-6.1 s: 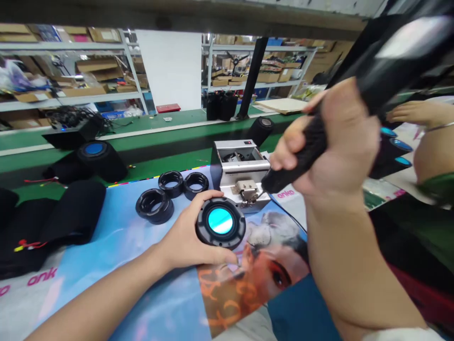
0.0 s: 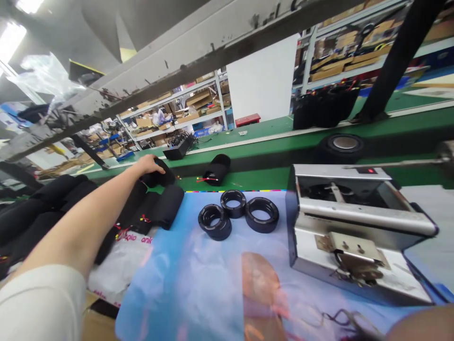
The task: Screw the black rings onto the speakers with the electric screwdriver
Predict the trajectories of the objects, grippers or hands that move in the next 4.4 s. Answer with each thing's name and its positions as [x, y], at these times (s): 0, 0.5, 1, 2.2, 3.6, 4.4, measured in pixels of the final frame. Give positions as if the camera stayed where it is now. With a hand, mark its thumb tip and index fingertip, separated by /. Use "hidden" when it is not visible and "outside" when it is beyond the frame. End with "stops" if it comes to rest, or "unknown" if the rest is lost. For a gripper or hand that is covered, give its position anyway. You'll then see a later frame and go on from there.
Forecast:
black electric screwdriver: hidden hidden [256, 256] [263, 229] [237, 296] [245, 289]
black cylindrical speaker with blue cone: [159, 173] [156, 218] [129, 287] [131, 299] [118, 296] [95, 306]
black plastic ring: [262, 211] [262, 211] [262, 211] [260, 212] [232, 274] [231, 272]
left hand: [168, 161]/[162, 157] [152, 237]/[153, 173] outside/[175, 242] outside/[189, 270] outside/[196, 222] outside/[197, 222]

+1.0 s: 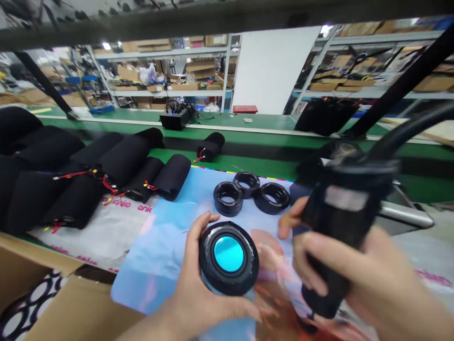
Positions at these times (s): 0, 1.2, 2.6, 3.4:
black electric screwdriver: [340, 232] [310, 208] [291, 267] [301, 260]
black cylindrical speaker with blue cone: [228, 259] [241, 284] [238, 254] [237, 253]
black plastic ring: [272, 196] [271, 195] [242, 246] [241, 244]
left hand: [264, 330]/[207, 212] outside/[248, 241] [260, 317]/[228, 194] [261, 333]/[232, 194]
right hand: [280, 239]/[275, 230] [267, 203]/[276, 191] [246, 295]/[255, 231] [254, 291]/[252, 227]

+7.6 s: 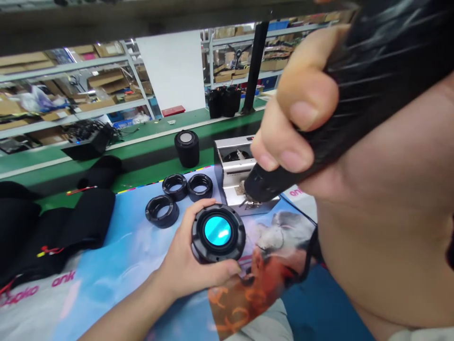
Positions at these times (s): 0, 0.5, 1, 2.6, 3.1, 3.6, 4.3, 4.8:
left hand: [243, 265]/[214, 202] [246, 265]/[215, 202] [244, 263]/[214, 201] [239, 259]/[216, 199] [240, 260]/[221, 208] [241, 269]/[214, 200] [241, 273]/[212, 196] [248, 280]/[222, 201]

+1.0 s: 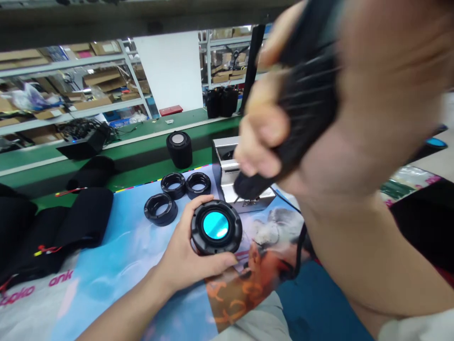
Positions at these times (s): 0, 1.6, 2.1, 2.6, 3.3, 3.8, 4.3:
left hand: [241, 256]/[212, 198] [236, 253]/[214, 196] [237, 253]/[219, 205] [239, 261]/[213, 197] [238, 265]/[210, 193] [245, 270]/[220, 198] [248, 300]/[213, 192]

